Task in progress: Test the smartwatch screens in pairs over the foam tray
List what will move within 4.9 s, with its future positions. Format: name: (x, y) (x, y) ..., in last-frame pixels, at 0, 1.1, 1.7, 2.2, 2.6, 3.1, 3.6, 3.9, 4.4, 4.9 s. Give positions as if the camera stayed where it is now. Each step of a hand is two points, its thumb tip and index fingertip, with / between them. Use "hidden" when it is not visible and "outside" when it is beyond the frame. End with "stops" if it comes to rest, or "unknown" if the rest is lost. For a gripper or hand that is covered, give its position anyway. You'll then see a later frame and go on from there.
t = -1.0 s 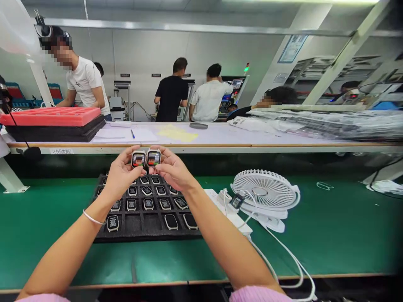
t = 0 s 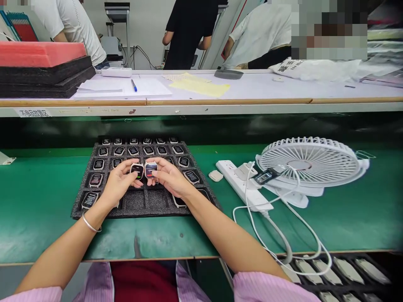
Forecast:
silver-cased smartwatch: (137, 171) (142, 196) (140, 199) (138, 196) (135, 199) stops
silver-cased smartwatch: (151, 169) (159, 187) (163, 191) (159, 191) (157, 198) stops
silver-cased smartwatch: (179, 200) hidden hidden hidden hidden (184, 199) (160, 182) (130, 163) (133, 172) (132, 175)
silver-cased smartwatch: (204, 195) (204, 195) (204, 195) (204, 195) (204, 195) (203, 199) (199, 191) (154, 169) (147, 175) (147, 175)
left hand: (140, 173)/(139, 161) (144, 197)/(141, 184) (143, 191)/(141, 189) (143, 205)/(140, 187) (139, 200)/(138, 177) (190, 202)/(180, 192) (165, 180)/(162, 176) (140, 166)/(138, 157) (140, 175)/(137, 160) (141, 176)/(137, 161)
right hand: (150, 174)/(146, 163) (162, 181)/(154, 180) (158, 189)/(156, 185) (157, 202)/(152, 182) (162, 198)/(156, 179) (200, 195)/(203, 191) (193, 190)/(193, 189) (157, 166)/(151, 160) (151, 178)/(145, 167) (152, 179)/(143, 166)

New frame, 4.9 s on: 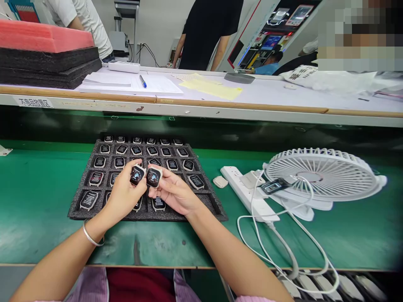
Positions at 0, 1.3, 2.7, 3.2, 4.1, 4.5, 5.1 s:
silver-cased smartwatch: (137, 175) (137, 175) (138, 175) (139, 173) (144, 173) stops
silver-cased smartwatch: (154, 177) (157, 177) (157, 178) (158, 171) (162, 174) stops
left hand: (146, 177)/(142, 161) (145, 178)/(143, 162) (148, 177)/(143, 162) (152, 170)/(146, 164) (150, 177)/(145, 163) (150, 177)/(146, 165) (147, 181)/(146, 165)
right hand: (158, 181)/(149, 167) (162, 182)/(153, 167) (162, 182)/(152, 167) (164, 171)/(154, 161) (161, 179)/(158, 165) (159, 176)/(156, 166) (159, 183)/(157, 162)

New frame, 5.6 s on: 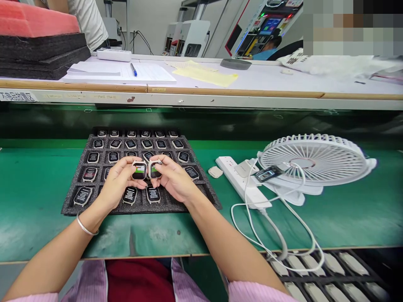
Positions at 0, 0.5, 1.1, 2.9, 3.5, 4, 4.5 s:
silver-cased smartwatch: (139, 170) (140, 171) (140, 171) hidden (129, 144) (138, 147) (141, 149)
silver-cased smartwatch: (156, 169) (156, 170) (156, 171) hidden (158, 152) (164, 149) (160, 149)

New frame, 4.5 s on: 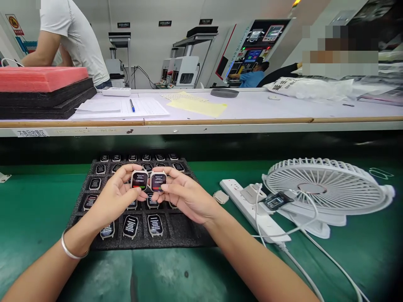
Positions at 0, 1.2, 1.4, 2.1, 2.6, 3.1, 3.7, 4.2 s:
left hand: (144, 189)/(142, 169) (147, 189)/(141, 167) (146, 190)/(141, 168) (149, 189)/(142, 170) (147, 187)/(147, 171) (143, 186)/(146, 172) (141, 182)/(138, 162) (144, 184)/(140, 164)

